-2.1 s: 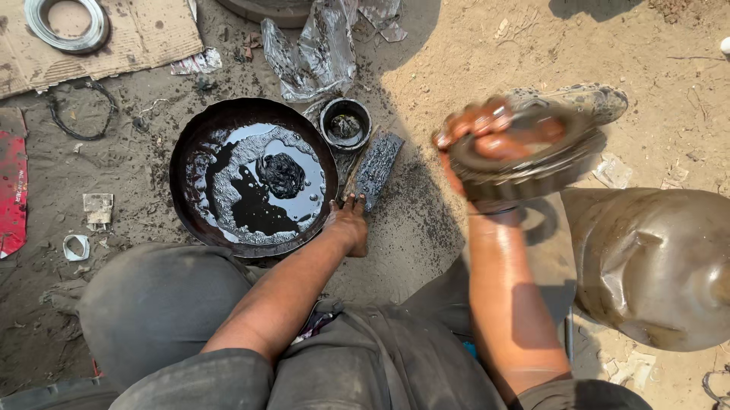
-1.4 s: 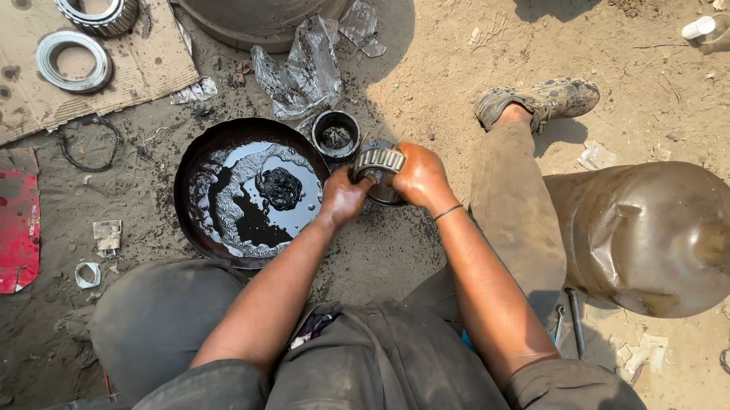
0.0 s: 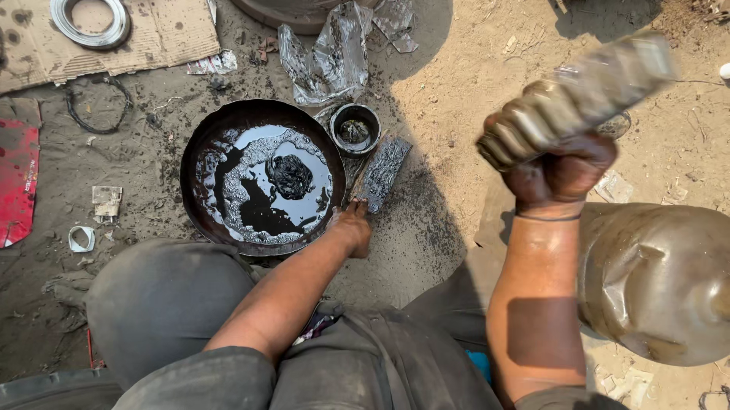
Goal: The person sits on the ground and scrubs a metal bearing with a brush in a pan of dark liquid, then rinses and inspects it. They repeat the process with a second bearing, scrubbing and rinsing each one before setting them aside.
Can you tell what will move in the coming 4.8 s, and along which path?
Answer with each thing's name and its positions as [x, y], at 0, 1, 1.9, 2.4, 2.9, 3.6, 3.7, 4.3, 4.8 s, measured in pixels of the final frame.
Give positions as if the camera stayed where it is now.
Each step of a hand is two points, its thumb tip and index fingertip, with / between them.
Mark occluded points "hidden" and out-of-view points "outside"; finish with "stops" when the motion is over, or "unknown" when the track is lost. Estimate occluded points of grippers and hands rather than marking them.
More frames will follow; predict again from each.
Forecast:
tapered roller bearing: [574, 102] [366, 182] [243, 190] [237, 179] [252, 195] [252, 185] [255, 185] [224, 217] [239, 181]
black oil-soaked rag: [290, 175] [290, 175] [287, 169] [310, 184] [245, 180] [249, 154] [252, 167] [249, 206] [241, 213]
left hand: [360, 248]/[365, 226] [325, 146]/[367, 164] [214, 165]/[241, 174] [204, 154]/[234, 163] [226, 171]/[239, 172] [219, 159]/[265, 182] [232, 162]/[261, 188] [176, 175]/[214, 191] [202, 165]/[235, 176]
right hand: [542, 140]/[554, 125] [387, 187]/[381, 184] [305, 199]/[284, 168] [326, 203]/[305, 196] [269, 202]/[271, 194] [253, 154]/[271, 142] [255, 167]/[272, 146] [238, 170]/[240, 180] [239, 178]/[254, 180]

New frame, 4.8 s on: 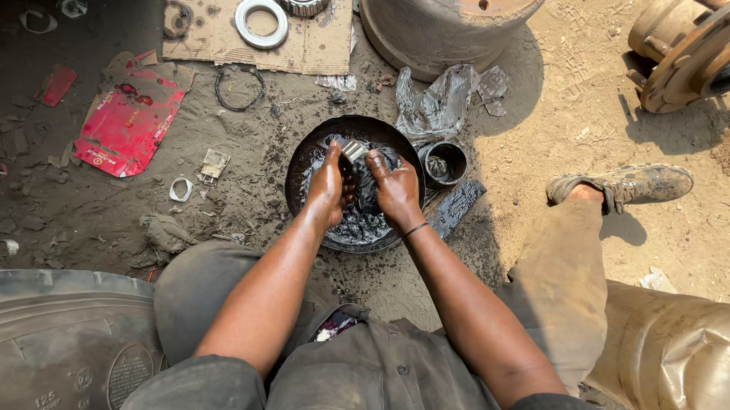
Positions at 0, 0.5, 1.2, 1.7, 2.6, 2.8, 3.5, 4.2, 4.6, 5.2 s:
tapered roller bearing: [351, 169] [341, 169] [363, 178] [365, 181] [369, 184] [359, 189] [366, 187] [369, 174] [367, 190] [372, 192]
black oil-soaked rag: [367, 182] [371, 183] [387, 163] [387, 172] [382, 176] [382, 177] [381, 184] [396, 189] [396, 175] [395, 193]
left hand: [331, 146]/[348, 165] [324, 140]/[345, 147] [338, 146]/[360, 158] [346, 145]/[360, 159] [353, 148]/[368, 164] [353, 147]/[368, 164] [353, 151]/[366, 161] [350, 155]/[367, 173] [353, 152]/[366, 157] [360, 156]/[369, 168]
right hand: [365, 159]/[369, 168] [364, 174]/[365, 176] [377, 153]/[379, 142] [384, 153]/[385, 146] [387, 155]/[382, 150] [373, 162]/[369, 160] [381, 159]/[378, 155] [388, 158]/[393, 140] [379, 176]/[378, 157] [390, 161]/[390, 156]

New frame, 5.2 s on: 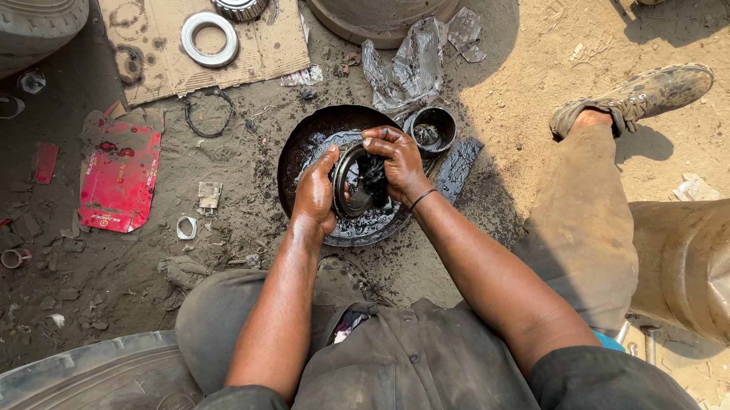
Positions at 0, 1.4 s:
black oil-soaked rag: [374, 177] [378, 149]
left hand: [331, 147]/[347, 155] [316, 148]/[333, 153]

